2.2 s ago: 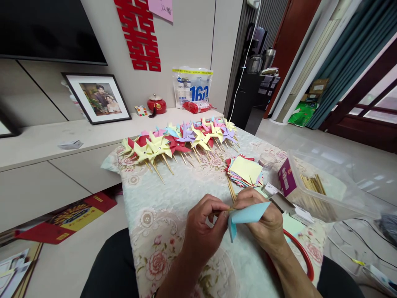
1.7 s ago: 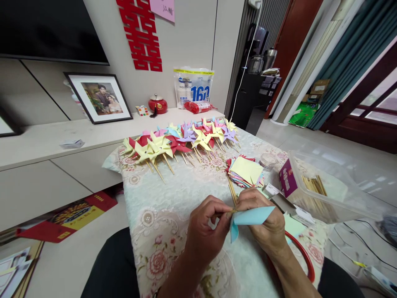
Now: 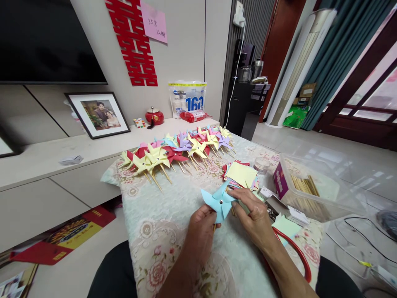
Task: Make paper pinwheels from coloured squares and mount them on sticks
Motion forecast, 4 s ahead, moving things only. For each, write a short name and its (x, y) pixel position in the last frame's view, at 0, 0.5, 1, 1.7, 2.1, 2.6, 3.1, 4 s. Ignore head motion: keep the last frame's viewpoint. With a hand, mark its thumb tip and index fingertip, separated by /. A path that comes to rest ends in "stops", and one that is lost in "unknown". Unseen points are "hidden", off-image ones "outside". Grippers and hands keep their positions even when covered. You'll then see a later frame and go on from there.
light blue paper pinwheel on a stick: (221, 201) (219, 202) (228, 204) (212, 198) (216, 200) (220, 202) (202, 191) (240, 128)
left hand: (222, 212)/(223, 210) (221, 213)/(221, 207) (216, 215)/(227, 207) (217, 210)/(215, 204) (221, 211)/(218, 207) (226, 215)/(227, 206) (214, 201)/(211, 197) (221, 196)/(218, 191)

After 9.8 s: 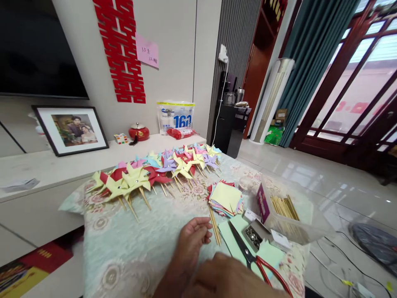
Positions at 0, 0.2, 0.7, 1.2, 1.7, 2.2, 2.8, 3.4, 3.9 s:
yellow paper square: (226, 196) (226, 196) (226, 196) (225, 195) (225, 195) (225, 195) (226, 191) (222, 203) (207, 225)
left hand: (212, 225)/(209, 222) (212, 225)/(210, 221) (212, 227)/(211, 222) (213, 228)/(212, 223) (213, 228)/(212, 224) (213, 228)/(212, 224) (214, 228)/(213, 224) (207, 215)/(213, 223) (206, 224)/(204, 216)
right hand: outside (232, 235)/(220, 235) (242, 212)/(235, 210) (240, 210)/(231, 204) (236, 207)/(232, 208) (237, 204)/(234, 208) (243, 195)/(237, 193) (239, 194)/(234, 192) (225, 210)/(217, 211)

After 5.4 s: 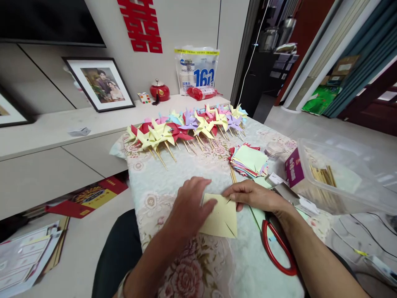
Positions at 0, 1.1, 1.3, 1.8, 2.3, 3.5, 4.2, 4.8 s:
yellow paper square: (219, 215) (218, 215) (216, 216) (213, 211) (209, 205) (209, 204) (206, 205) (204, 206)
left hand: (211, 198)/(212, 183) (210, 226)/(216, 219) (210, 228)/(216, 225) (205, 221)/(210, 221) (199, 217)/(204, 207) (197, 213)/(201, 194) (197, 218)/(203, 211) (201, 220)/(204, 216)
right hand: (227, 197)/(223, 203) (226, 202)/(222, 204) (229, 204)/(222, 195) (235, 220)/(217, 209) (222, 203)/(220, 210) (221, 196)/(212, 192) (222, 202)/(211, 208) (223, 217)/(214, 218)

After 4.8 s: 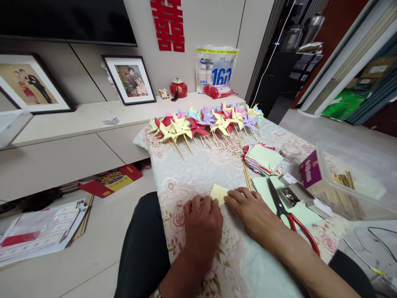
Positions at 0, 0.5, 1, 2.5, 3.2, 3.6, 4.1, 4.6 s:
yellow paper square: (219, 195) (220, 196) (220, 197) (220, 190) (223, 197) (228, 214) (223, 216) (222, 208)
left hand: (216, 207)/(219, 204) (221, 217)/(223, 204) (219, 222)/(219, 209) (226, 213)/(230, 201) (217, 209)/(221, 200) (217, 216)/(221, 210) (214, 223)/(222, 221) (217, 218)/(218, 224)
right hand: (236, 207)/(227, 207) (237, 215)/(224, 202) (237, 216)/(226, 204) (246, 210)/(235, 203) (237, 215)/(231, 194) (242, 217)/(228, 207) (235, 221)/(228, 224) (234, 215)/(224, 206)

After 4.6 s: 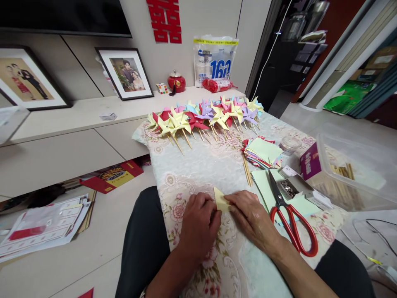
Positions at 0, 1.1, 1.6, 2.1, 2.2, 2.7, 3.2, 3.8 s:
left hand: (216, 210)/(217, 215) (215, 207)/(219, 208) (217, 218)/(221, 208) (218, 225)/(221, 210) (217, 225)/(221, 209) (218, 225)/(222, 212) (218, 227)/(221, 209) (214, 226)/(219, 208)
right hand: (233, 207)/(223, 198) (229, 202)/(219, 193) (228, 216)/(220, 212) (234, 222)/(220, 210) (234, 223)/(222, 211) (241, 225)/(229, 212) (238, 217)/(228, 213) (233, 210)/(231, 208)

